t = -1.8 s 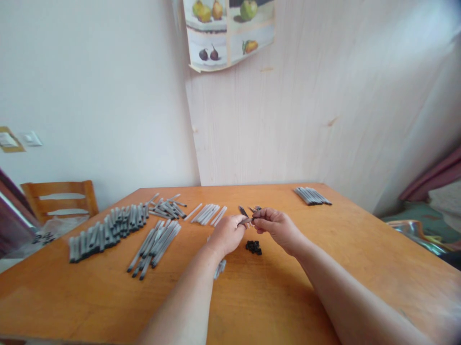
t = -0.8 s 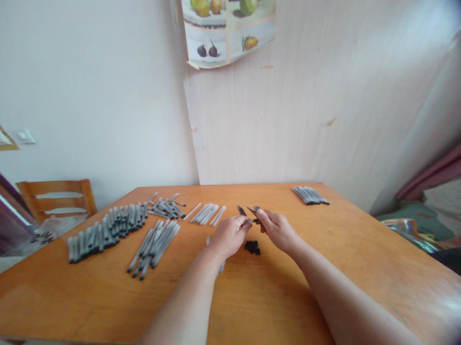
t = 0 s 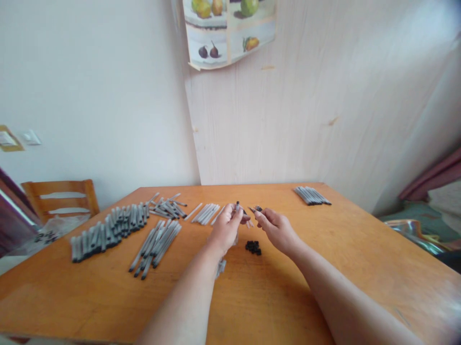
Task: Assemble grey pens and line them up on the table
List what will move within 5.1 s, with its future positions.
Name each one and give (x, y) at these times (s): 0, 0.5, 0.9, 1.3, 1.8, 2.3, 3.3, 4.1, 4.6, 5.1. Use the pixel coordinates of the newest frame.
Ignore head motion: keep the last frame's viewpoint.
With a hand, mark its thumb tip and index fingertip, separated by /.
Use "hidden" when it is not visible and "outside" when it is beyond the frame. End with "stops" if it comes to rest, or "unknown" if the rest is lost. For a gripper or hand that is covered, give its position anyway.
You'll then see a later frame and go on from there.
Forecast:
left hand: (243, 209)/(244, 212) (235, 205)/(236, 209) (231, 205)/(228, 208) (230, 204)/(228, 207) (228, 206)/(226, 206) (226, 206)/(225, 204) (225, 205)/(224, 203) (226, 204)/(225, 202) (225, 201)/(226, 200) (248, 216)/(250, 214)
right hand: (257, 214)/(258, 225) (248, 232)/(252, 235) (250, 232)/(253, 236) (251, 229)/(252, 234) (252, 223)/(255, 227) (252, 222)/(257, 221) (254, 220)/(257, 221) (255, 217)/(259, 228) stops

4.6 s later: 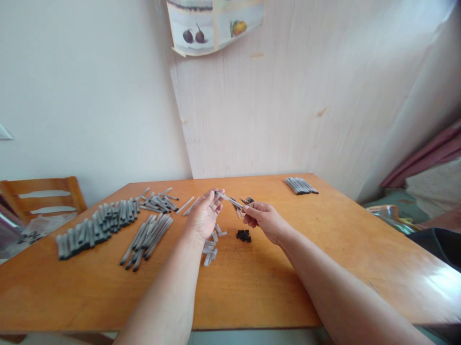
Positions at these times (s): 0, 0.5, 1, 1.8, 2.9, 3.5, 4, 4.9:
grey pen with black end: (231, 200) (230, 199) (208, 195) (206, 196) (214, 197) (217, 197) (220, 198) (222, 199)
translucent pen cap: (223, 233) (223, 233) (223, 233) (223, 234) (237, 211) stops
left hand: (215, 192)/(216, 192) (237, 206)/(239, 204) (214, 195)/(216, 198) (213, 196)/(213, 199) (222, 197)/(220, 201) (226, 198)/(223, 202) (230, 200)/(227, 204) (233, 202)/(229, 206)
right hand: (243, 207)/(246, 217) (243, 206)/(246, 217) (236, 218)/(236, 221) (228, 234)/(230, 234) (239, 211)/(241, 212) stops

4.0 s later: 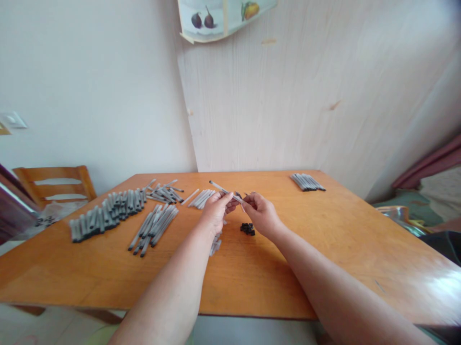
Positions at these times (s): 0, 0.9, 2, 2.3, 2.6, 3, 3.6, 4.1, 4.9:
grey pen with black end: (225, 191) (226, 192) (226, 190) (228, 189) (231, 189) (239, 187) (247, 195) (245, 201) (270, 174)
left hand: (235, 193)/(232, 197) (237, 195)/(234, 199) (238, 195)/(236, 197) (239, 195)/(237, 196) (239, 195)/(237, 194) (241, 198)/(243, 193) (239, 202)/(243, 199) (232, 203)/(236, 199) (225, 196)/(223, 189)
right hand: (243, 204)/(245, 204) (246, 205)/(246, 208) (246, 204)/(246, 206) (246, 207)/(245, 206) (246, 207)/(245, 205) (257, 197)/(254, 198) (262, 191)/(258, 193) (258, 203)/(257, 208) (279, 182)/(277, 187)

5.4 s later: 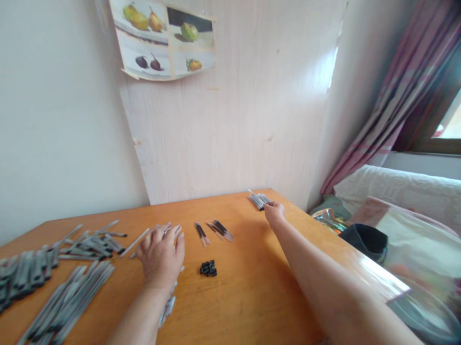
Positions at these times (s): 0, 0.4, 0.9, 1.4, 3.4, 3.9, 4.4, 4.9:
grey pen with black end: (259, 198) (264, 197) (265, 199) (267, 199) stops
left hand: (180, 235)/(179, 229) (181, 236)/(179, 229) (182, 234)/(180, 228) (181, 234)/(179, 228) (180, 233)/(177, 228) (174, 231)/(173, 228) (167, 232)/(168, 228) (154, 233)/(157, 228)
right hand: (265, 206)/(263, 209) (271, 205)/(269, 206) (270, 206)/(269, 208) (269, 208)/(268, 210) (279, 203)/(278, 204) (285, 204)/(282, 206) unknown

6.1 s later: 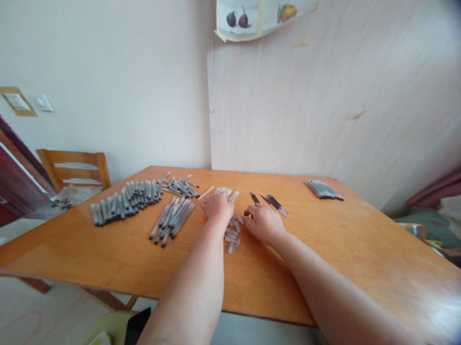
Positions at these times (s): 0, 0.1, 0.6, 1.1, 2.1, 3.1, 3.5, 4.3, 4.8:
grey pen barrel: (227, 196) (227, 196) (231, 196) (237, 183) hidden (238, 187) (238, 188) (254, 198) (253, 197)
black ink refill: hidden hidden (276, 203) (276, 203) (271, 204) (269, 183) (265, 191) (273, 192) hidden
left hand: (230, 201)/(229, 202) (228, 204)/(229, 204) (228, 205)/(229, 205) (237, 192)/(238, 190) unknown
right hand: (246, 216)/(248, 216) (256, 211)/(256, 213) (279, 204)/(279, 207) (288, 207)/(287, 208) (279, 212)/(278, 213) (287, 193)/(287, 193) (282, 197)/(284, 197) (285, 188)/(287, 191) (278, 195)/(279, 198)

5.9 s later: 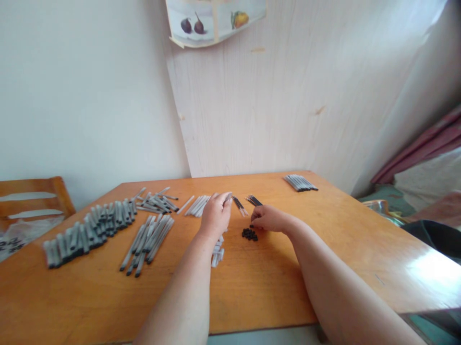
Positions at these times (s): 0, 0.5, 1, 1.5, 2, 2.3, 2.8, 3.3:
grey pen barrel: (227, 199) (229, 200) (237, 208) (239, 210) stops
small black end plug: (251, 226) (251, 218) (248, 204) (249, 209) (248, 211) (249, 211) (248, 206) (248, 207)
left hand: (229, 200)/(232, 194) (232, 201)/(235, 195) (243, 209)/(246, 208) (245, 212)/(249, 210) (245, 214)/(251, 211) (246, 216)/(251, 212) (248, 211)/(252, 209) (249, 212)/(254, 211)
right hand: (255, 225)/(253, 226) (255, 222)/(255, 222) (252, 210)/(251, 209) (252, 213)/(252, 212) (253, 214)/(253, 212) (254, 215)/(253, 213) (251, 210)/(249, 207) (249, 208)/(253, 210)

